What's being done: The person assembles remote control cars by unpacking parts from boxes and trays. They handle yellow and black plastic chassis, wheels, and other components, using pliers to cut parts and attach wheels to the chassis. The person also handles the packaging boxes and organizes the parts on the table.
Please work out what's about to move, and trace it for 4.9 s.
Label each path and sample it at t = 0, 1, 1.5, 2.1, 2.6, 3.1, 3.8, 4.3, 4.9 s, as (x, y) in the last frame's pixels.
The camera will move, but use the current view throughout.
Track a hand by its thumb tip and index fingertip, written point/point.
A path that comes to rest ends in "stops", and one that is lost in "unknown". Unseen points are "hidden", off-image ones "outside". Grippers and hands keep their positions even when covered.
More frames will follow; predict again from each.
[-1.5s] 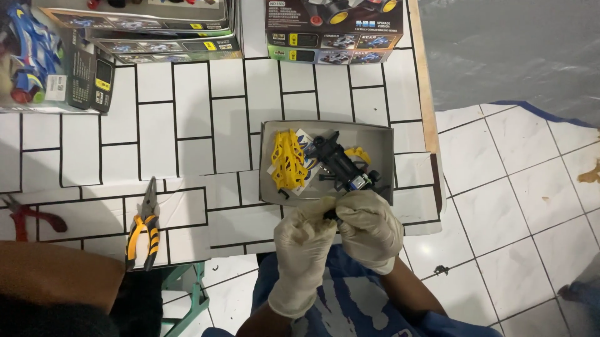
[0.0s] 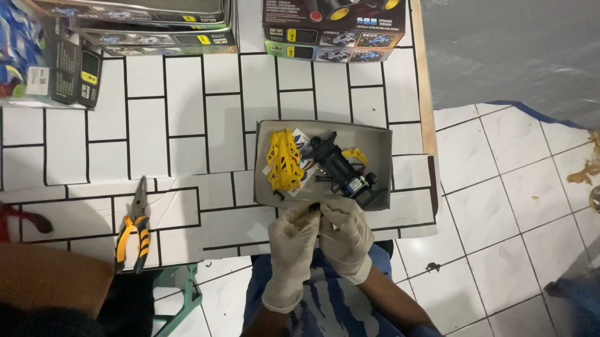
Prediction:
black toy car chassis: (338, 169) (338, 169) (330, 168) (315, 155) (336, 166) stops
small black wheel: (315, 207) (299, 229) (312, 171) (318, 182) (322, 192) (332, 188) (337, 194) hidden hidden
left hand: (322, 216)/(319, 206) (307, 238)/(306, 220) (304, 176)/(297, 158) (297, 185)/(289, 165) (306, 205)/(308, 179) (332, 198)/(320, 177) (321, 210)/(325, 176) (324, 206)/(340, 195) (317, 203)/(337, 195)
right hand: (327, 208)/(326, 216) (348, 239)/(350, 216) (327, 142)/(323, 141) (307, 166)/(316, 157) (324, 189)/(327, 178) (336, 198)/(334, 189) (344, 193)/(348, 190) (327, 195)/(336, 192) (328, 203)/(330, 199)

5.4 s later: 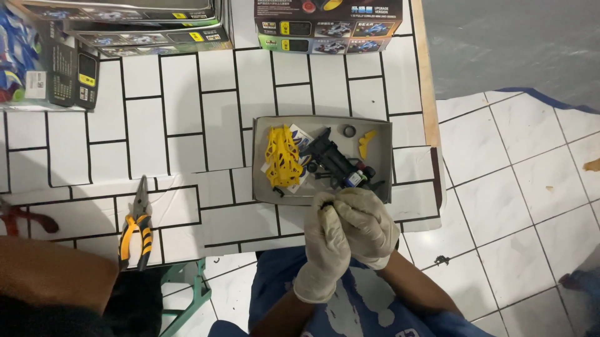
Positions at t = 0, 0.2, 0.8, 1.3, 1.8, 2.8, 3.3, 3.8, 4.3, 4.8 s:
black toy car chassis: (336, 162) (336, 162) (336, 162) (336, 162) (336, 162) (336, 162) (336, 162) (330, 165) (310, 153) (299, 176)
black wheel with metal axle: hidden hidden hidden hidden hidden hidden hidden hidden (358, 169) (348, 181)
small black wheel: (327, 204) (322, 202) (329, 199) (335, 197) (327, 191) (321, 207) (304, 163) hidden hidden hidden
left hand: (329, 208)/(342, 209) (326, 206)/(338, 207) (319, 212)/(309, 204) (335, 198)/(343, 192) (321, 189)/(334, 207) (326, 215)/(324, 212) (307, 166)/(300, 146) (315, 162)/(304, 136) (325, 179)/(318, 164) (325, 200)/(324, 191)
right hand: (329, 212)/(339, 210) (325, 210)/(335, 207) (328, 201)/(337, 190) (331, 203)/(344, 203) (330, 188)/(334, 189) (330, 217)/(328, 197) (355, 158)/(356, 144) (345, 199)/(357, 153) (328, 177)/(339, 164) (326, 190)/(327, 181)

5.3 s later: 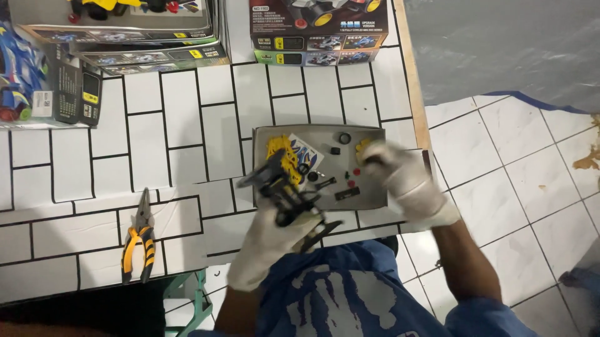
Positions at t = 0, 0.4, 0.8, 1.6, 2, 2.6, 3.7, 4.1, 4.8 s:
black toy car chassis: (286, 195) (269, 176) (285, 174) (286, 177) (289, 178) (290, 178) (276, 174) (282, 177) (317, 174)
black wheel with metal axle: (373, 164) (339, 167) (332, 183) (326, 194) (329, 197) (327, 202) (316, 191) (322, 195) (359, 219)
left hand: (309, 221)/(305, 210) (293, 176)/(285, 168) (305, 149)/(287, 143) (315, 154)/(294, 144) (320, 154)/(307, 144) (321, 156)/(302, 148) (308, 147)/(280, 142) (320, 153)/(290, 146) (318, 166)/(307, 156)
right hand: (354, 186)/(348, 178) (326, 172)/(324, 153) (313, 183)/(321, 193) (310, 192)/(323, 204) (322, 195)/(326, 213) (327, 199)/(328, 217) (313, 188)/(314, 209) (320, 191)/(322, 211) (346, 211)/(362, 224)

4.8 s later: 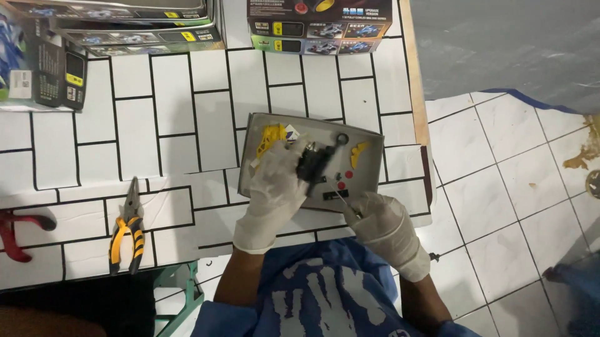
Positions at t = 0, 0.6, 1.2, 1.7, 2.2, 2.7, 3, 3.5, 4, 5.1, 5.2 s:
black toy car chassis: (313, 166) (285, 145) (288, 150) stops
black wheel with metal axle: (354, 213) (342, 182) (331, 179) (323, 188) (330, 186) (342, 197) (336, 206) (326, 215) (322, 197) (327, 204) (333, 207)
left hand: (315, 158)/(304, 147) (309, 158)/(286, 152) (334, 188)/(329, 173) (322, 187)/(318, 177) (327, 191)/(325, 176) (339, 200)/(334, 182) (337, 207)/(333, 193) (340, 216)/(331, 220) (321, 206)/(313, 188) (319, 207)/(331, 190) (316, 209)/(335, 196)
right hand: (342, 204)/(358, 218) (333, 185)/(341, 183) (327, 192)/(336, 176) (336, 202)/(330, 200) (333, 209)/(330, 193) (348, 193)/(338, 197) (336, 203)/(327, 205) (334, 212)/(324, 206) (327, 199)/(327, 198) (330, 212)/(333, 199) (338, 211)/(339, 198)

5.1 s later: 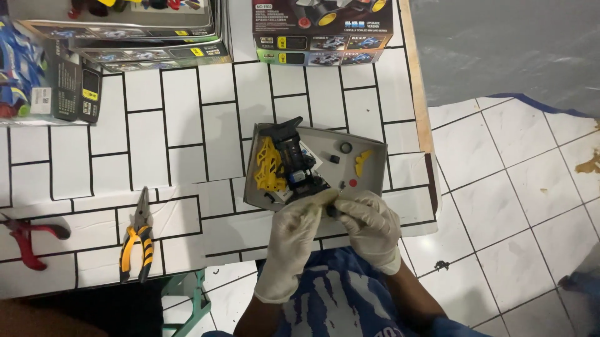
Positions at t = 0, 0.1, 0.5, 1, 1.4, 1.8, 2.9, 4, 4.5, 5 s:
black wheel with metal axle: (332, 209) (338, 212) (340, 202) (340, 207) (336, 204) (345, 237) (345, 231) (355, 180) hidden hidden
left hand: (323, 212)/(335, 195) (320, 214)/(339, 200) (349, 214)/(341, 192) (348, 211)/(348, 202) (342, 204)/(346, 198) (364, 235)/(341, 217) (355, 232)/(337, 215) (332, 194)/(322, 178) (300, 188)/(280, 168) (311, 188)/(282, 159)
right hand: (334, 216)/(338, 204) (343, 216)/(344, 203) (351, 208)/(354, 203) (343, 215)/(352, 214) (344, 205)/(351, 212) (341, 229)/(357, 225) (347, 230)/(360, 236) (363, 176)/(353, 171) (319, 188)/(320, 174) (326, 164)/(330, 150)

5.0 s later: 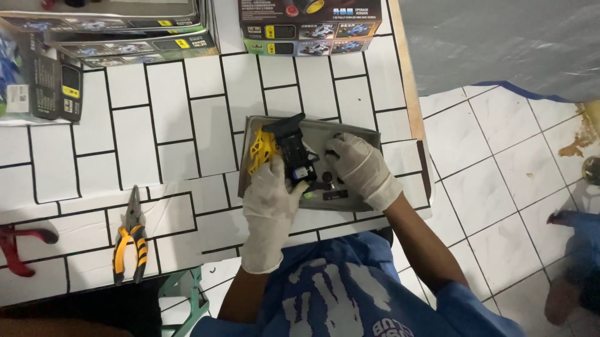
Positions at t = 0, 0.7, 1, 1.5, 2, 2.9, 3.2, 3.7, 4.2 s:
black toy car chassis: (294, 154) (271, 177) (271, 177) (299, 146) (298, 149) (298, 149) (298, 149) (293, 143) (271, 177)
left hand: (308, 183)/(277, 155) (282, 192)/(261, 193) (275, 198)/(260, 199) (301, 161)/(286, 151) (337, 185)/(335, 177) (330, 191)/(334, 188) (320, 185)/(308, 169) (288, 144)/(269, 144) (285, 170)/(276, 164)
right hand: (321, 158)/(325, 145) (297, 157)/(296, 139) (295, 160)/(287, 139) (334, 168)/(335, 156) (332, 184)/(332, 180) (335, 180)/(338, 180) (362, 183)/(360, 179) (301, 175)/(317, 145) (292, 185)/(298, 158)

